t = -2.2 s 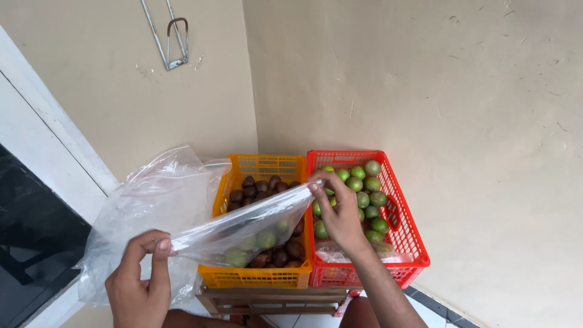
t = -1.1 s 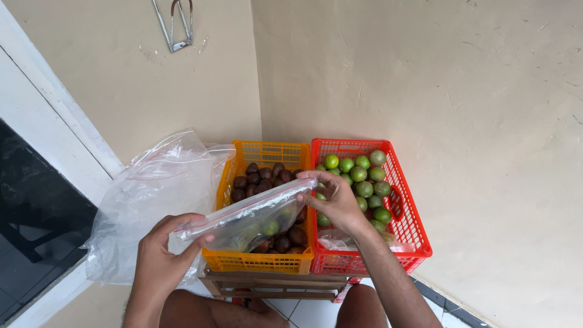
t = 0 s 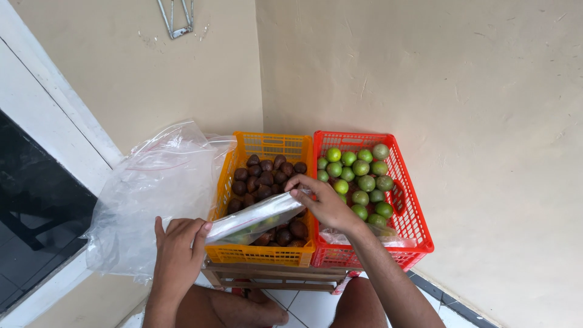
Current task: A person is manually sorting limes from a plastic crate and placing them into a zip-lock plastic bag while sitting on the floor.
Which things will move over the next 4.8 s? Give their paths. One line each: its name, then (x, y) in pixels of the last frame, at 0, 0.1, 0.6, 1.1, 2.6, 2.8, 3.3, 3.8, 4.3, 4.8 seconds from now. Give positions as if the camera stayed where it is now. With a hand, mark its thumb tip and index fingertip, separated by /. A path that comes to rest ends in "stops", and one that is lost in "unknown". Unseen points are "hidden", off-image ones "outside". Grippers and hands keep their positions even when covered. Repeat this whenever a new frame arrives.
clear zip-lock bag filled with limes: (257, 220) (256, 222) (258, 219) (253, 221) (315, 185) (364, 214) (366, 227) (368, 226) (368, 224) (369, 219)
left hand: (207, 227)/(209, 235) (208, 225)/(211, 224) (222, 238)/(223, 238) (222, 229)/(223, 217) (314, 176)/(297, 175) (367, 190)/(352, 193) (368, 212)/(354, 215) (368, 213)/(362, 212) (371, 212)/(362, 207) (369, 207)/(362, 198)
right hand: (292, 191)/(286, 192) (294, 190)/(286, 192) (295, 198)/(287, 208) (277, 208)/(278, 216) (318, 208)/(312, 167) (366, 223)/(370, 194) (363, 220)/(364, 212) (366, 225)/(374, 214) (366, 222)/(372, 211) (365, 221)/(378, 204)

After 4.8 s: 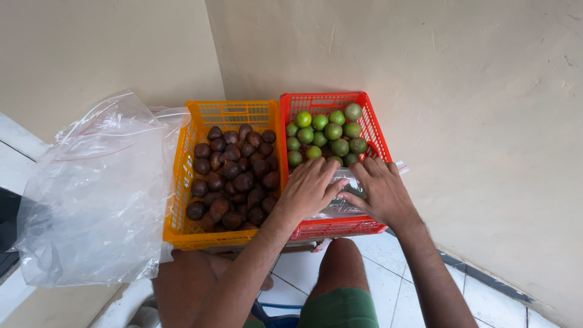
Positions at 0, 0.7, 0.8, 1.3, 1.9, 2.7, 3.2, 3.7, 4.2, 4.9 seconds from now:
clear zip-lock bag filled with limes: (344, 190) (343, 195) (342, 195) (336, 189) (337, 183) (330, 197) (343, 199) stops
bright green lime: hidden hidden hidden hidden hidden hidden hidden hidden (332, 149) (324, 131)
left hand: (344, 179)/(337, 168) (338, 198)/(331, 191) (338, 205)/(332, 193) (164, 206)/(169, 190) (312, 180)/(313, 172) (316, 187)/(320, 179) (311, 193)/(309, 200) (316, 193)/(309, 203) (315, 197)/(318, 202) (315, 197)/(318, 201)
right hand: (341, 193)/(353, 172) (348, 194)/(344, 180) (347, 194)/(346, 182) (347, 193)/(346, 177) (345, 187)/(346, 168) (347, 189)/(348, 194) (359, 180)/(342, 175) (355, 173)/(337, 169) (332, 157)/(328, 144) (322, 141)/(325, 121)

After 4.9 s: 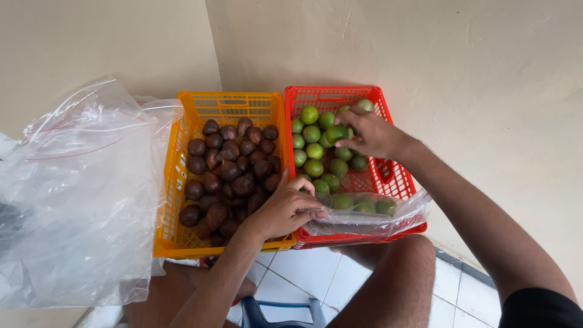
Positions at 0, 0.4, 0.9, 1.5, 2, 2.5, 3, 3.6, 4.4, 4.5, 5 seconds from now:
bright green lime: (336, 134) (331, 149) (331, 149) (331, 149) hidden hidden hidden hidden hidden hidden hidden
green lime: (330, 182) (330, 182) (325, 184) (317, 174) (323, 151) hidden hidden hidden hidden hidden hidden
green lime: hidden hidden hidden hidden (303, 180) (311, 171) (318, 164) hidden hidden hidden hidden
dull green lime: hidden hidden hidden hidden (330, 184) (330, 184) (330, 184) (330, 184) (330, 184) (328, 182) (344, 114)
left hand: (328, 215)/(330, 216) (327, 213)/(329, 215) (329, 216)/(332, 216) (327, 216)/(326, 218) (326, 214)/(325, 217) (326, 216)/(326, 219) (327, 217)/(326, 217) (326, 214)/(324, 218) (327, 215)/(323, 219) (327, 215)/(323, 220) (330, 213)/(331, 201)
right hand: (335, 146)/(337, 123) (342, 195)/(336, 178) (314, 205)/(323, 159) (318, 192)/(313, 167) (314, 156)/(304, 141) (315, 202)/(315, 192) (317, 172)/(303, 166) (317, 142)/(311, 113) (336, 191)/(315, 185) (337, 187)/(318, 180) (342, 128)/(338, 105)

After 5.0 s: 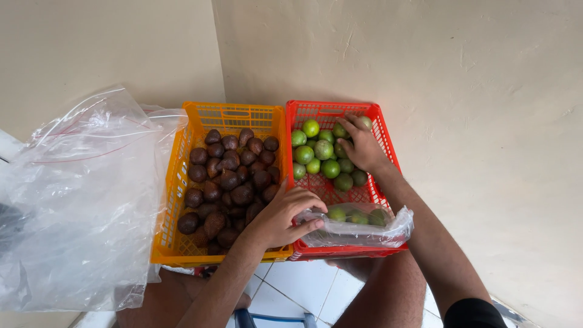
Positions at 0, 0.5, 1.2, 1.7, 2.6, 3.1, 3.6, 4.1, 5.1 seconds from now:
clear zip-lock bag filled with limes: (353, 224) (354, 222) (340, 208) (343, 215) (338, 208) (341, 200) (337, 218) (328, 216) (330, 217)
empty clear zip-lock bag: (80, 202) (80, 202) (80, 202) (80, 202) (80, 202) (80, 202) (80, 202) (80, 202) (34, 58)
left hand: (325, 224)/(327, 211) (323, 224)/(322, 214) (322, 195)/(324, 185) (325, 209)/(308, 204) (319, 206)/(310, 204) (326, 194)/(310, 204) (318, 208)/(316, 189) (262, 159)/(269, 151) outside
right hand: (340, 141)/(336, 119) (363, 206)/(344, 162) (352, 191)/(348, 189) (346, 196)/(331, 186) (355, 212)/(341, 190) (350, 202)/(343, 182) (351, 219)/(342, 196) stops

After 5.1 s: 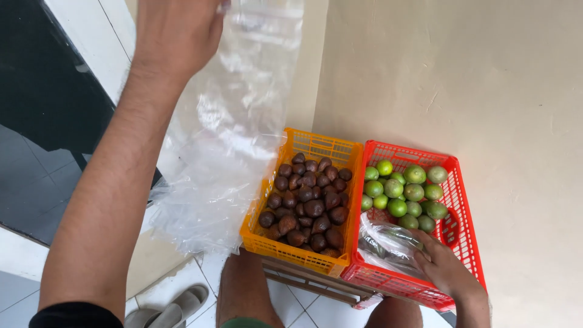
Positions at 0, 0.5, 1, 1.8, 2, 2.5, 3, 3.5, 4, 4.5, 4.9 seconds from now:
clear zip-lock bag filled with limes: (392, 244) (390, 243) (417, 251) stops
empty clear zip-lock bag: (246, 82) (329, 145) (321, 169) (321, 186) (324, 190) (312, 210) (315, 201) (326, 200) (320, 200) (348, 120) (321, 183)
left hand: (219, 51)/(228, 44) (323, 208)/(337, 197) (331, 212)/(333, 196) (295, 213)/(296, 203) (304, 221)/(297, 201) (283, 207)/(290, 207) (264, 192)/(270, 196) (276, 195)/(279, 198) (290, 230)/(281, 204) (287, 181)/(271, 186) (277, 204)/(272, 194)
right hand: (411, 249)/(406, 230) (412, 250)/(406, 229) (415, 230)/(406, 214) (368, 212)/(368, 211) (365, 211)/(360, 205) (359, 210)/(353, 211) (360, 218)/(366, 203) (386, 215)/(387, 210) (356, 217)/(357, 199) (376, 195)/(396, 178) (360, 209)/(362, 185)

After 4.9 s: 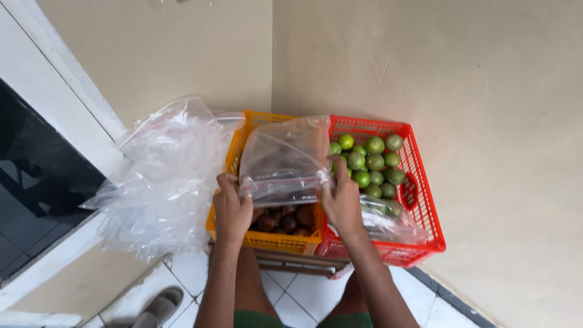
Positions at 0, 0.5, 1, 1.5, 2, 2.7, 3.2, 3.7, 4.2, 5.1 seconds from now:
empty clear zip-lock bag: (286, 162) (286, 167) (286, 169) (286, 171) (286, 171) (285, 171) (285, 172) (284, 172) (285, 173) (290, 182)
left hand: (243, 189)/(235, 180) (236, 197)/(234, 178) (247, 196)/(242, 180) (246, 200)/(241, 179) (243, 198)/(239, 178) (245, 200)/(239, 178) (244, 201)/(239, 180) (250, 199)/(237, 176) (249, 201)/(238, 177) (258, 209)/(266, 205)
right hand: (327, 183)/(327, 160) (330, 191)/(326, 163) (332, 194)/(326, 169) (320, 192)/(326, 169) (320, 192)/(328, 169) (322, 193)/(328, 171) (321, 195)/(327, 172) (321, 193)/(327, 173) (322, 195)/(327, 172) (351, 187)/(351, 174)

